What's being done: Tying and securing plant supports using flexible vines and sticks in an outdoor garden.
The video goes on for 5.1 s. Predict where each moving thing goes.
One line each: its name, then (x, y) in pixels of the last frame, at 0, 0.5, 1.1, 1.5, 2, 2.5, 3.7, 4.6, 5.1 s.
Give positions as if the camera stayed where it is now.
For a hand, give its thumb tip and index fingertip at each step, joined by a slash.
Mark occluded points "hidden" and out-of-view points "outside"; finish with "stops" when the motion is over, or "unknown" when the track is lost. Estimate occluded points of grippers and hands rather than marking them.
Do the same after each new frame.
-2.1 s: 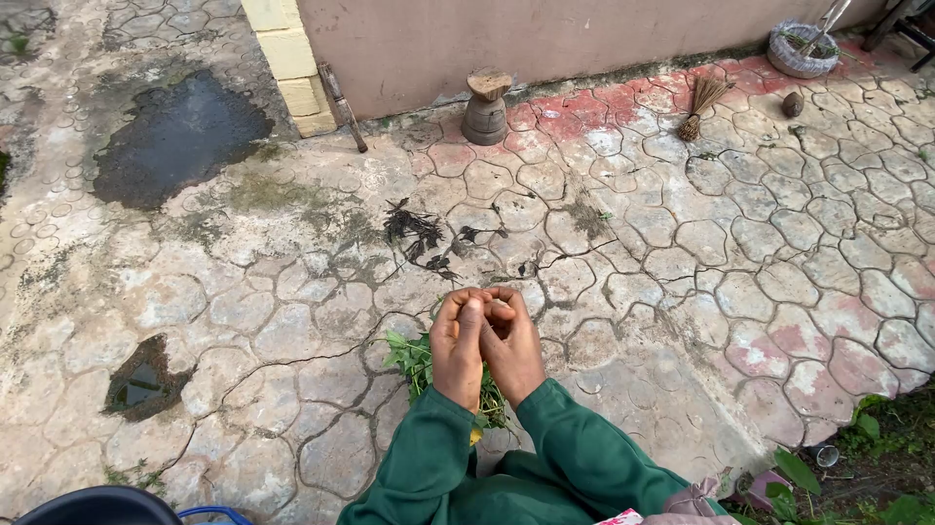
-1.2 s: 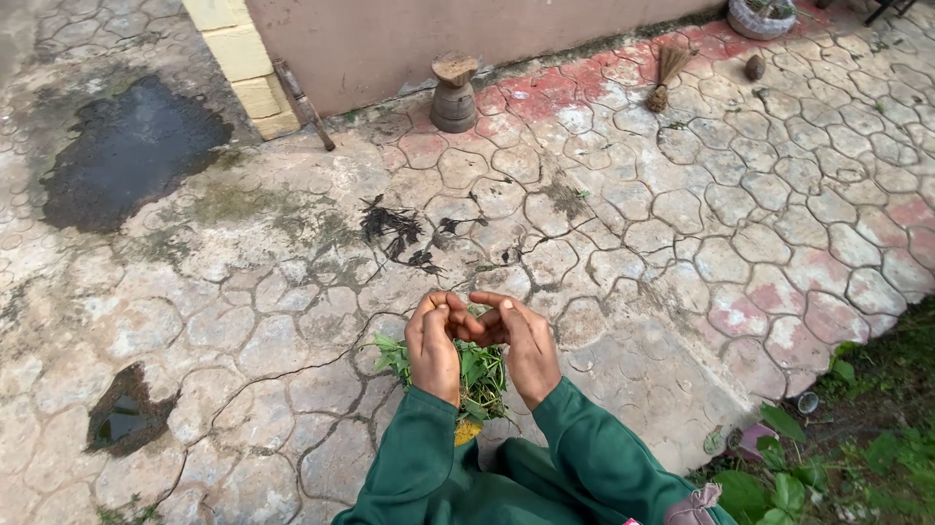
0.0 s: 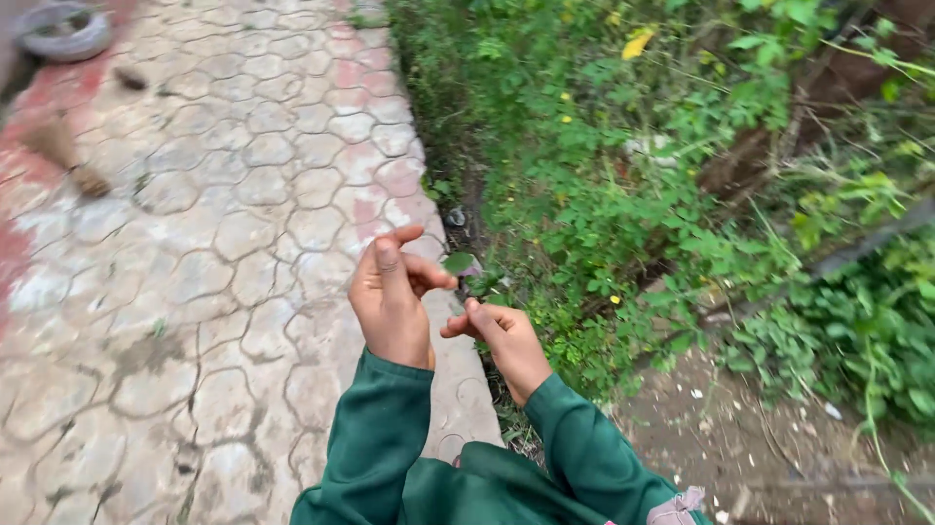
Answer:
left hand: (380, 240)/(417, 233) (640, 403)/(619, 440) outside outside (904, 304)/(895, 306) (870, 336)/(865, 335) outside outside outside
right hand: (474, 305)/(455, 326) (644, 435)/(636, 460) outside outside outside (883, 362)/(871, 358) outside outside outside

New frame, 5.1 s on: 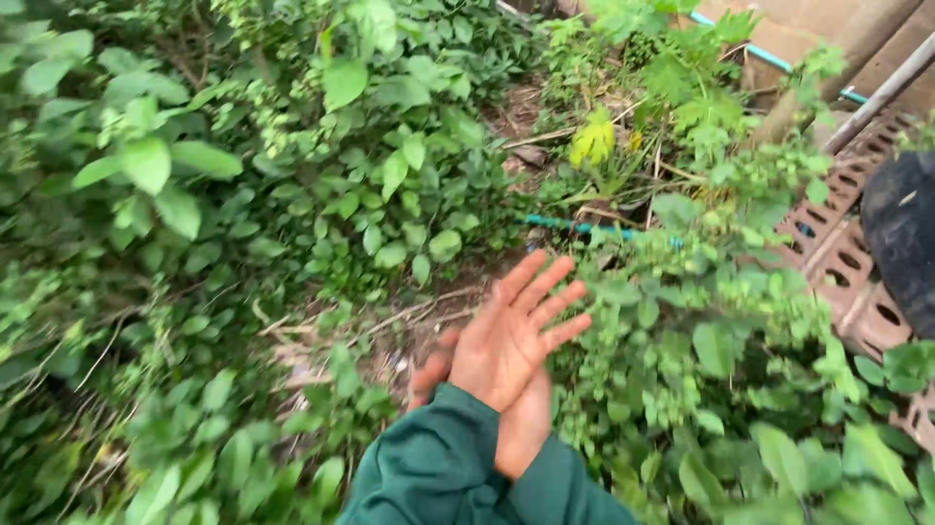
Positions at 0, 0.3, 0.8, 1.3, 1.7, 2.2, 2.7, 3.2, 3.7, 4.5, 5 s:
left hand: (498, 291)/(541, 258) (521, 207)/(525, 216) (547, 74)/(547, 81) (576, 10)/(580, 15) outside outside outside (511, 50)/(509, 53) (498, 115)/(495, 116) (490, 120)/(490, 119) (510, 76)/(509, 75)
right hand: (510, 335)/(459, 327) (611, 128)/(560, 124) (556, 81)/(538, 95) (570, 39)/(566, 41) outside outside outside (540, 39)/(537, 44) (514, 93)/(513, 96) (520, 111)/(519, 114) (531, 68)/(529, 73)

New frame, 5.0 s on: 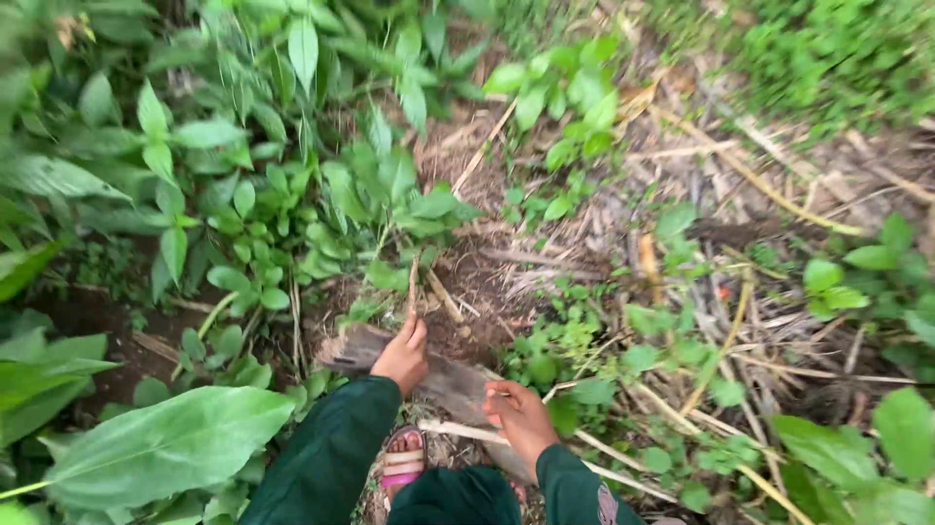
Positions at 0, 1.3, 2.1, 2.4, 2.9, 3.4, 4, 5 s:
weathered flat piece of wood: (447, 386) (550, 291) outside (117, 84) (117, 84) (117, 84) (117, 84) hidden
left hand: (416, 362)/(411, 344) outside outside unknown
right hand: (493, 395)/(487, 390) (543, 336)/(519, 322) unknown

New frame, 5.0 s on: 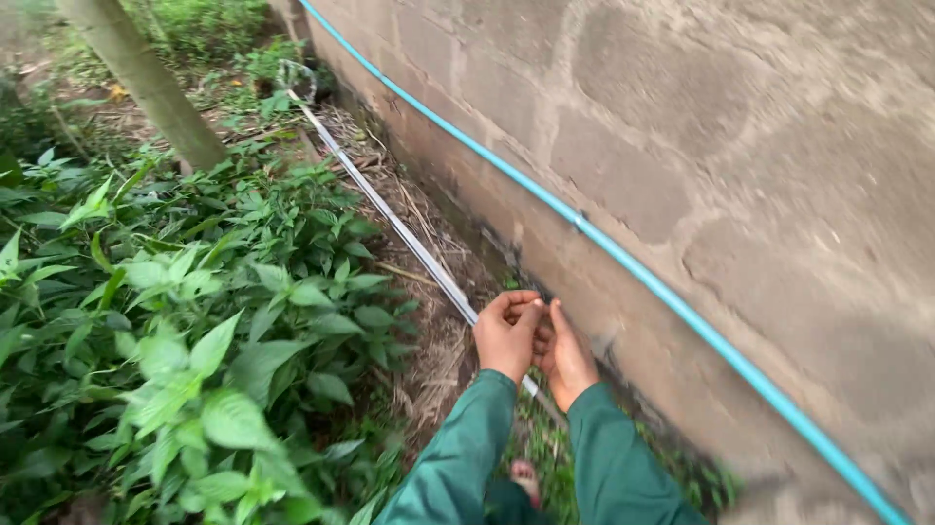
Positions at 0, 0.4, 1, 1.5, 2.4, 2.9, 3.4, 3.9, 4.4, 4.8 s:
left hand: (535, 304)/(534, 298) (506, 158)/(509, 155) (387, 83)/(390, 86) (359, 46)/(361, 50) outside outside outside outside outside outside
right hand: (557, 304)/(528, 306) (534, 163)/(512, 172) (402, 111)/(395, 112) (375, 58)/(369, 63) (277, 17)/(274, 21) outside outside outside outside outside

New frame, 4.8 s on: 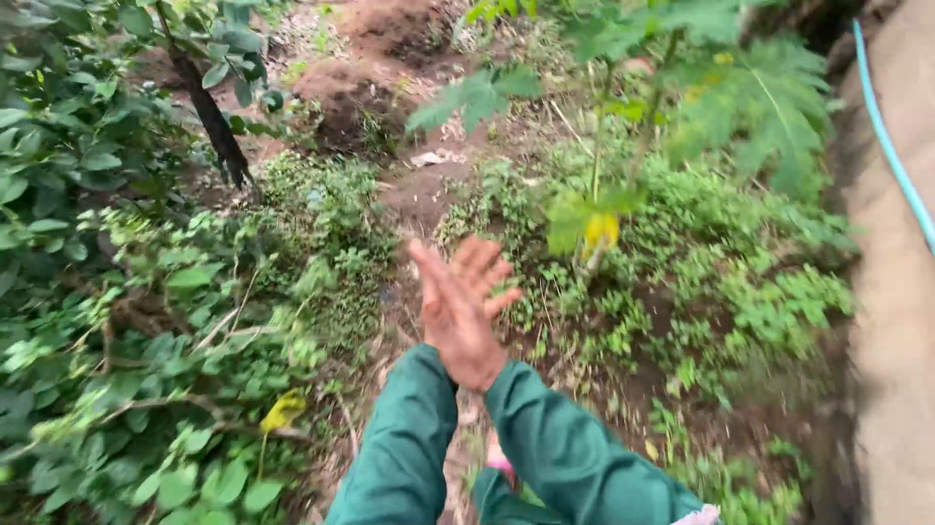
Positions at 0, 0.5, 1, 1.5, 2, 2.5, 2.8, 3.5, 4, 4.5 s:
left hand: (427, 255)/(479, 236) (409, 90)/(429, 93) (388, 22)/(393, 26) outside outside outside outside outside outside outside
right hand: (424, 302)/(418, 250) (425, 78)/(418, 63) (390, 6)/(386, 11) outside outside outside outside outside outside outside

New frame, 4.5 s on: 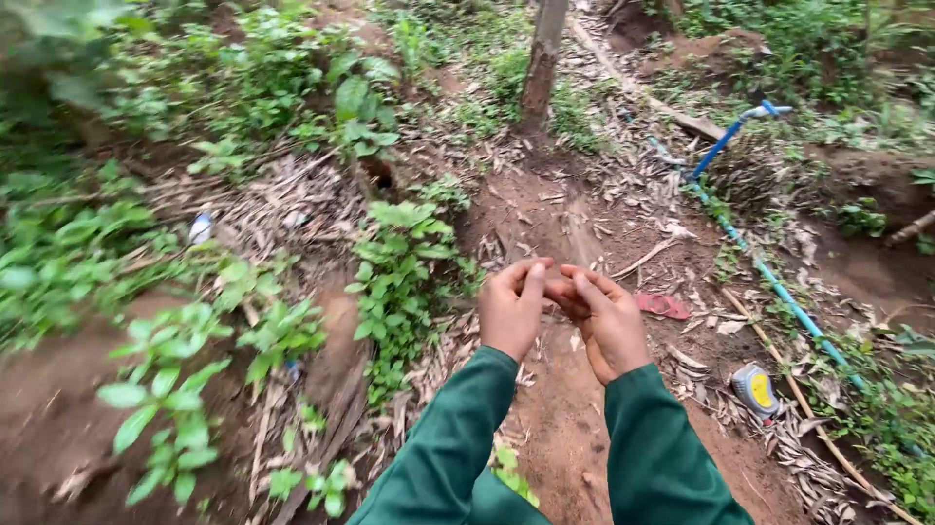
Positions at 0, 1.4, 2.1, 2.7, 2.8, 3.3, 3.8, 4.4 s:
left hand: (542, 266)/(554, 265) (767, 13)/(765, 17) outside outside outside outside outside outside
right hand: (584, 274)/(564, 270) (776, 25)/(762, 27) outside outside outside outside outside outside

